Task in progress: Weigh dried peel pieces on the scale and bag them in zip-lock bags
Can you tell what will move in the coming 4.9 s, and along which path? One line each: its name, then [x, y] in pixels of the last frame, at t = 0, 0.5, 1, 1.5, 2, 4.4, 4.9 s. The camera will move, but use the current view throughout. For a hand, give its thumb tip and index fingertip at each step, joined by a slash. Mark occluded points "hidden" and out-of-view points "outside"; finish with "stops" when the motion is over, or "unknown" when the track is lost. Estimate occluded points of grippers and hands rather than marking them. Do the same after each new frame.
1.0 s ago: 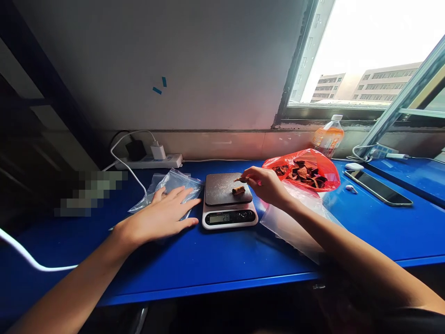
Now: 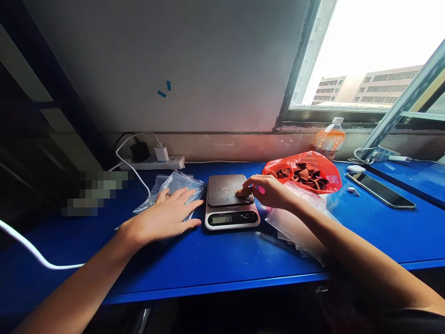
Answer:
orange-brown dried peel piece: [243, 193] [241, 194] [241, 193] [242, 191] [245, 193] [233, 190] [233, 190]
right hand: [252, 189]/[245, 193] [245, 198]/[244, 196] [242, 195]/[245, 194] [243, 191]/[247, 194] [244, 195]/[244, 195] [301, 171]/[301, 173] [301, 167]/[305, 171]

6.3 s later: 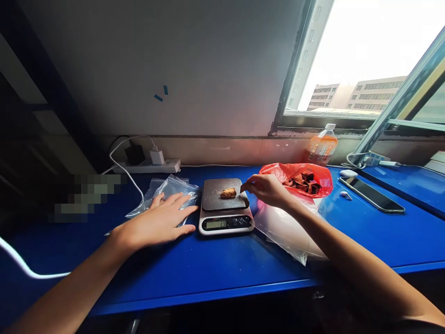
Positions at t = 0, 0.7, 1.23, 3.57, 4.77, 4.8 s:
dark curled dried peel piece: [243, 192] [240, 177] [230, 183] [230, 189] stops
left hand: [194, 225]/[196, 206] [195, 224]/[198, 206] [196, 227]/[199, 207] [196, 224]/[199, 205] [196, 210]/[198, 188] [196, 210]/[198, 188]
right hand: [248, 185]/[245, 188] [244, 173]/[245, 176] [237, 181]/[230, 183] [306, 175]/[299, 175] [296, 183]/[296, 186] [296, 183]/[297, 186]

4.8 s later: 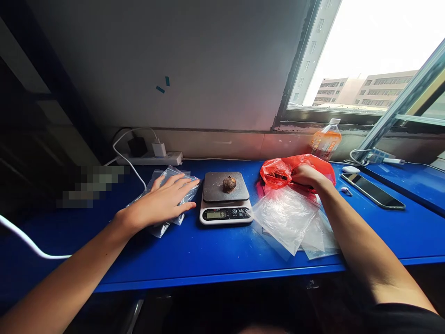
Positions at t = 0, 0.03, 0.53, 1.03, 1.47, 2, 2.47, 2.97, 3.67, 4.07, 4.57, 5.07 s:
left hand: [195, 203]/[198, 182] [195, 202]/[198, 182] [195, 203]/[199, 182] [196, 204]/[199, 183] [197, 206]/[200, 185] [196, 205]/[200, 188] stops
right hand: [295, 180]/[295, 183] [295, 179]/[295, 183] [304, 159]/[302, 158] [299, 164]/[297, 162] [300, 164]/[296, 163] [298, 168]/[298, 170] unknown

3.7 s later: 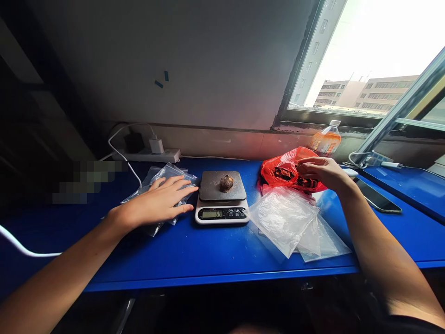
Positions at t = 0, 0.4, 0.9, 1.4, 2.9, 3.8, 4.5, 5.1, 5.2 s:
curved tan dried peel piece: hidden hidden hidden hidden hidden hidden [261, 168] [237, 180] [235, 185]

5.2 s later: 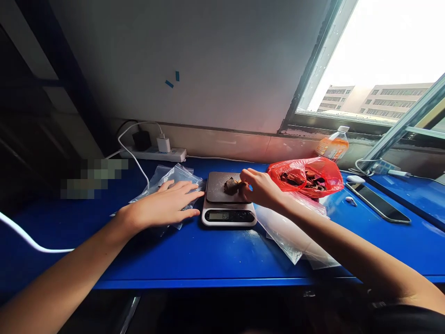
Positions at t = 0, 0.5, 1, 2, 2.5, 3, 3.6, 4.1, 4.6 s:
left hand: [199, 211]/[204, 194] [199, 210]/[204, 194] [198, 207]/[202, 190] [198, 201]/[203, 185] [249, 191]/[250, 172] [243, 188]/[247, 179] [243, 186]/[242, 185] [239, 181]/[238, 174] [208, 181]/[207, 173]
right hand: [248, 185]/[244, 186] [267, 176]/[261, 174] [342, 165]/[336, 163] [333, 171]/[337, 155] [319, 172]/[313, 170] [310, 174]/[305, 177] [307, 175]/[304, 177] [311, 173]/[307, 175] [302, 180]/[299, 181]

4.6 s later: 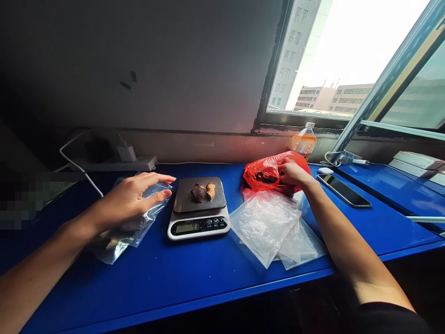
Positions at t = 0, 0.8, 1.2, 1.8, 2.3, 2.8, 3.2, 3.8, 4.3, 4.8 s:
small dried peel piece: hidden hidden hidden [284, 165] [284, 159] [220, 201] [216, 202] stops
left hand: [173, 193]/[174, 183] [176, 196]/[179, 187] [174, 198]/[179, 190] [178, 202]/[182, 193] [178, 202]/[183, 191] [179, 204]/[184, 193] stops
right hand: [278, 179]/[276, 180] [282, 172]/[279, 170] [283, 170]/[279, 172] [281, 167]/[278, 165] [286, 162]/[284, 161] [226, 194]/[222, 198] [242, 186]/[235, 188] [265, 211]/[263, 192] [273, 201]/[264, 196] [272, 197]/[258, 192]

